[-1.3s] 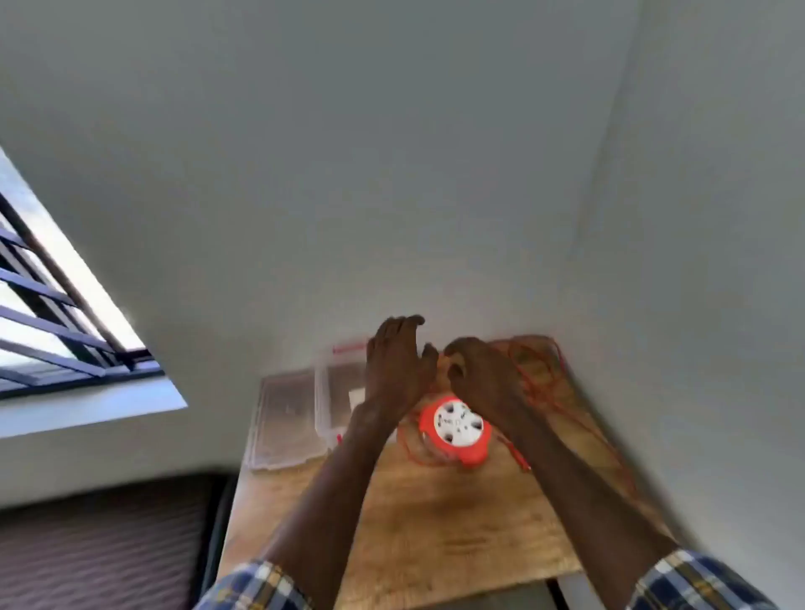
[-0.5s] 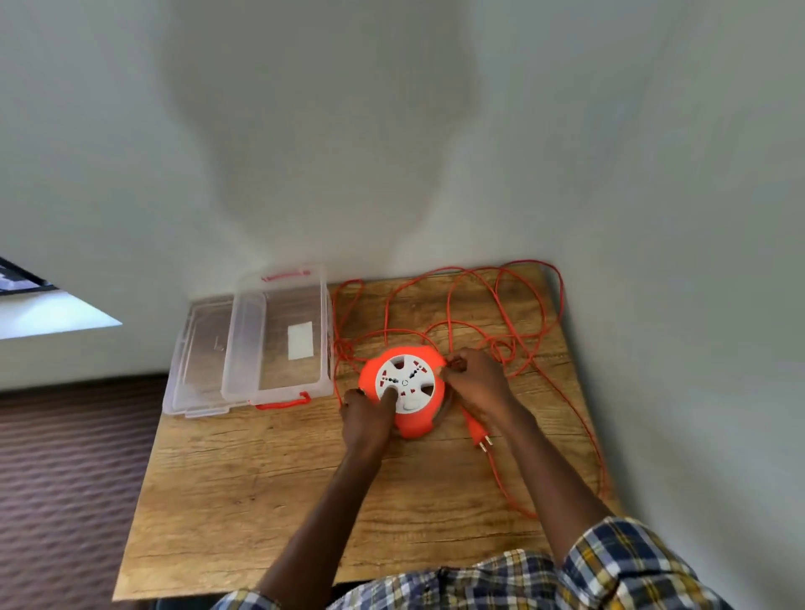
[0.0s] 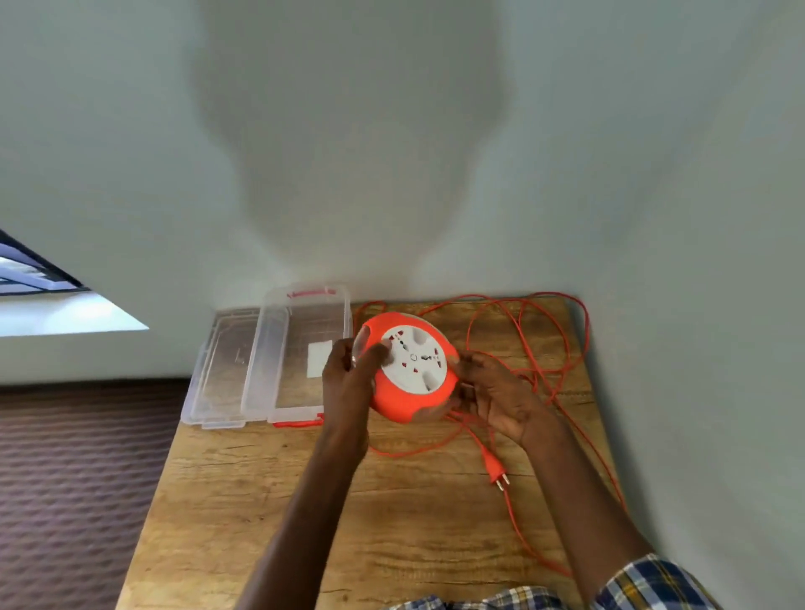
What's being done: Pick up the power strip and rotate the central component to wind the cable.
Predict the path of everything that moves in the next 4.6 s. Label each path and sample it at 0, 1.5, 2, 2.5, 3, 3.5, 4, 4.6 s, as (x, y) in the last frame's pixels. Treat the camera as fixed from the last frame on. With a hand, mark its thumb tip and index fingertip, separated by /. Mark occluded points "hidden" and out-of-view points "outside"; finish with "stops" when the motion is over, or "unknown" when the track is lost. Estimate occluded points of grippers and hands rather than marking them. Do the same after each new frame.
orange and white extension cord reel: (407, 366) (305, 315) (318, 315) (330, 321) (333, 318) (340, 328) stops
left hand: (383, 343)/(378, 347) (282, 241)/(358, 264) (304, 241)/(365, 262) (306, 252)/(369, 277) (315, 245)/(378, 267) (319, 252)/(377, 282) (324, 242)/(388, 265) (329, 248)/(389, 274)
right hand: (446, 364)/(442, 361) (351, 336)/(307, 299) (317, 314)/(354, 262) (391, 337)/(331, 305) (329, 319)/(366, 267) (394, 341)/(340, 322) (375, 311)/(383, 277) (349, 321)/(375, 265)

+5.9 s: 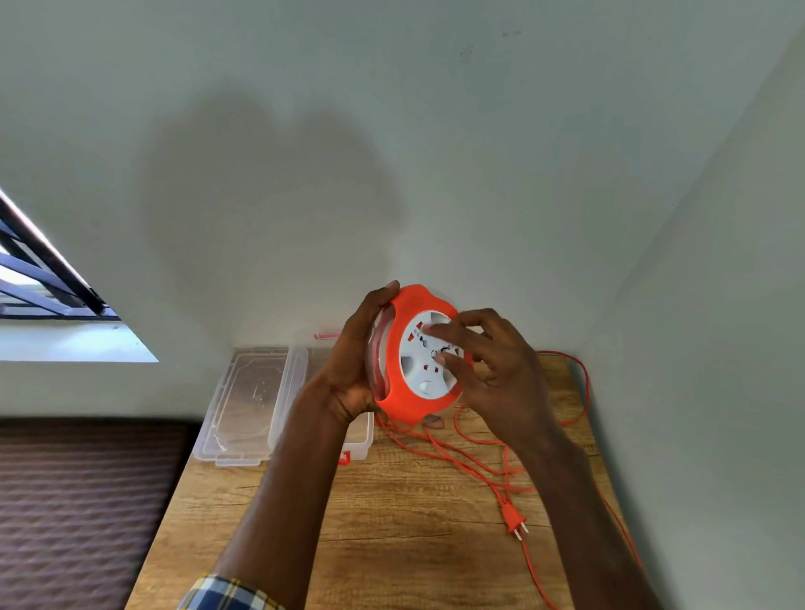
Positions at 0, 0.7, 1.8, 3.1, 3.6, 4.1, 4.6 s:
right hand: (440, 351)/(435, 324) (453, 371)/(414, 351) (429, 372)/(424, 325) (419, 343)/(443, 314) (454, 377)/(413, 353) (422, 374)/(423, 328) (462, 376)/(424, 356)

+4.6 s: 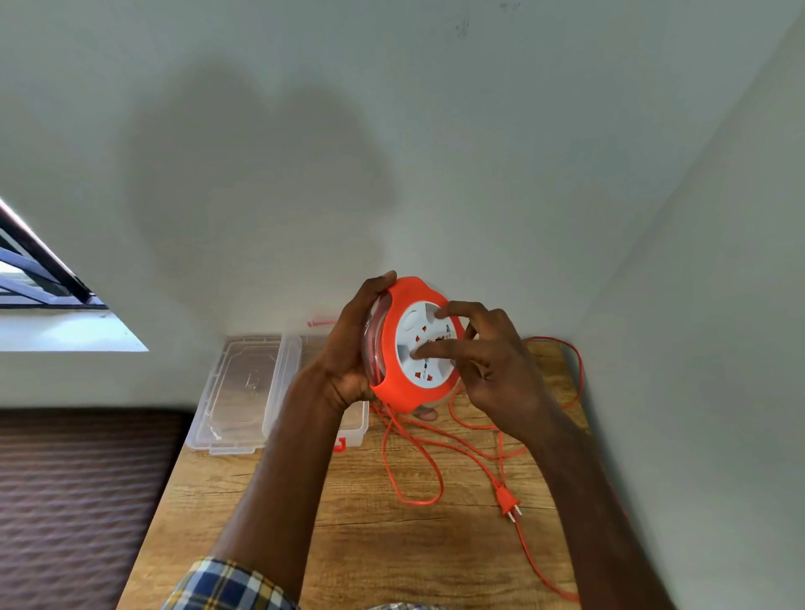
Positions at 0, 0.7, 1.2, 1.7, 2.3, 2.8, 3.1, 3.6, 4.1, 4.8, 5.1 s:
right hand: (457, 362)/(419, 342) (431, 347)/(424, 312) (429, 368)/(414, 325) (423, 332)/(441, 312) (412, 357)/(429, 309) (436, 363)/(414, 335) (430, 366)/(405, 325) (425, 333)/(445, 307) (441, 362)/(414, 329) (449, 358)/(420, 335) (459, 370)/(413, 352)

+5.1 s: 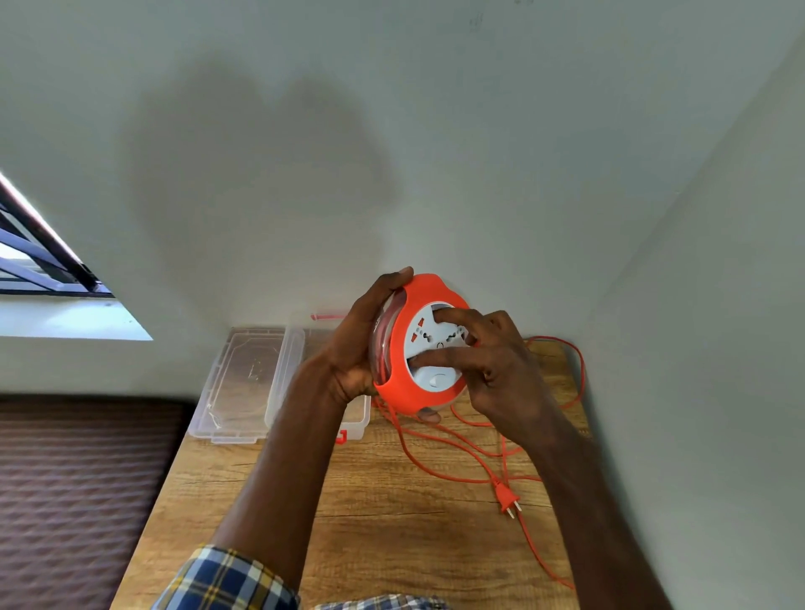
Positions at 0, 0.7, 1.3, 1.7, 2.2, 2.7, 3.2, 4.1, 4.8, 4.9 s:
left hand: (408, 279)/(455, 311) (404, 271)/(452, 299) (417, 274)/(459, 302) (406, 269)/(450, 294) (407, 276)/(455, 304) (406, 272)/(456, 299) (409, 274)/(457, 304) (397, 269)/(444, 291) (405, 277)/(450, 306) (407, 278)/(454, 307)
right hand: (463, 366)/(418, 346) (426, 339)/(446, 307) (424, 360)/(438, 309) (436, 338)/(441, 303) (450, 362)/(422, 326) (433, 328)/(451, 302) (455, 362)/(420, 331) (450, 342)/(441, 307) (413, 346)/(446, 303) (414, 334)/(452, 312)

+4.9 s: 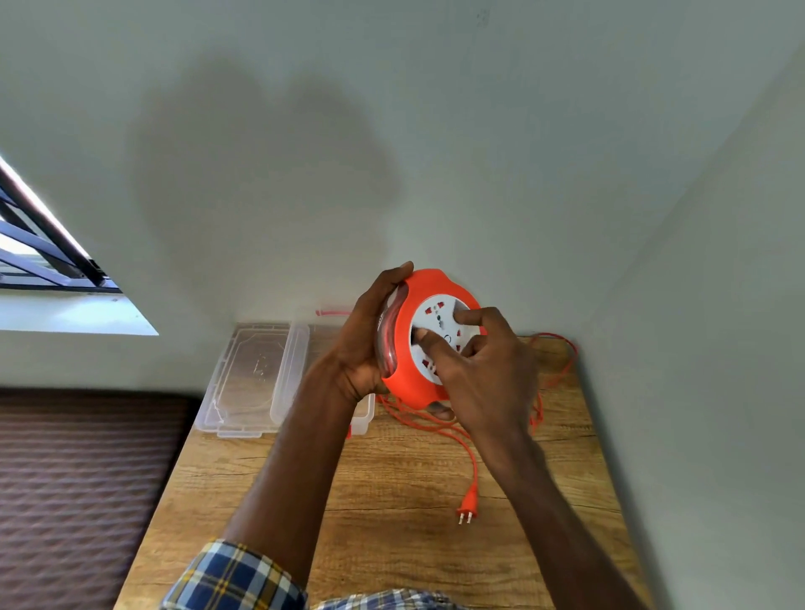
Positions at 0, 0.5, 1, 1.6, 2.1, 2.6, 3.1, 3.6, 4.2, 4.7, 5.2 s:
left hand: (413, 273)/(460, 302) (402, 264)/(451, 288) (412, 267)/(456, 298) (410, 263)/(456, 291) (415, 268)/(462, 296) (405, 265)/(454, 286) (428, 267)/(472, 294) (411, 260)/(459, 283) (426, 266)/(468, 293) (413, 265)/(458, 294) (425, 268)/(467, 300)
right hand: (421, 329)/(458, 307) (450, 350)/(433, 314) (450, 358)/(428, 315) (417, 344)/(449, 292) (441, 319)/(460, 315) (445, 357)/(429, 300) (440, 313)/(471, 304) (451, 357)/(443, 304) (433, 318)/(470, 305) (458, 358)/(434, 319) (430, 340)/(461, 300)

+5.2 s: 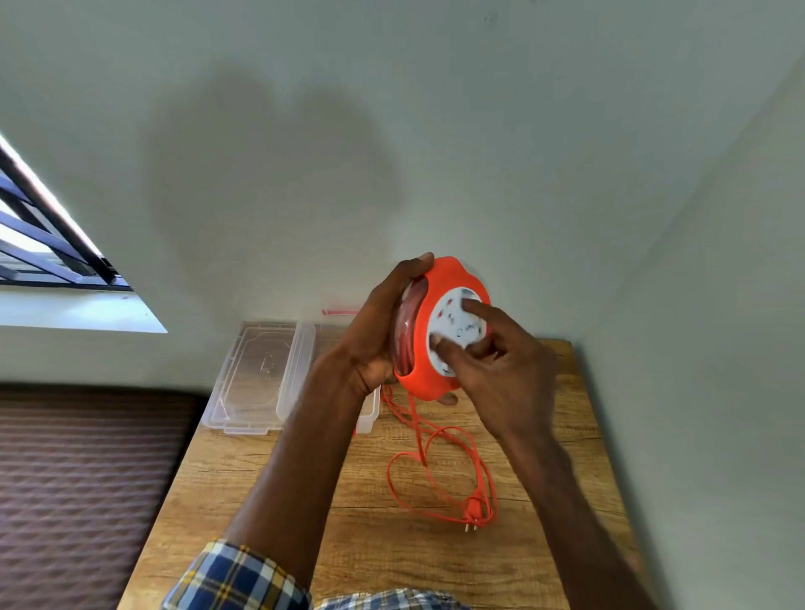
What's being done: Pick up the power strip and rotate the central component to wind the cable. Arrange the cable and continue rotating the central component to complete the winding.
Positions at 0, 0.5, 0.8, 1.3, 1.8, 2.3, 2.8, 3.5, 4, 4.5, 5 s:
orange and white extension cord reel: (441, 328) (437, 322) (438, 326) (444, 330) (433, 332) (441, 324) (429, 318) (433, 332) (424, 325) (335, 315) (333, 318)
left hand: (432, 266)/(473, 299) (421, 260)/(466, 286) (420, 263)/(469, 291) (427, 266)/(470, 292) (420, 267)/(466, 299) (427, 260)/(470, 290) (406, 257)/(455, 281) (423, 266)/(468, 301) (403, 259)/(451, 284) (280, 297)/(345, 278) (275, 308)/(341, 281)
right hand: (437, 338)/(467, 299) (452, 344)/(461, 293) (452, 357)/(443, 308) (436, 325)/(468, 292) (463, 363)/(430, 330) (436, 341)/(461, 290) (455, 343)/(446, 303) (459, 359)/(436, 322) (425, 315)/(452, 297) (438, 343)/(437, 338) (432, 346)/(409, 321)

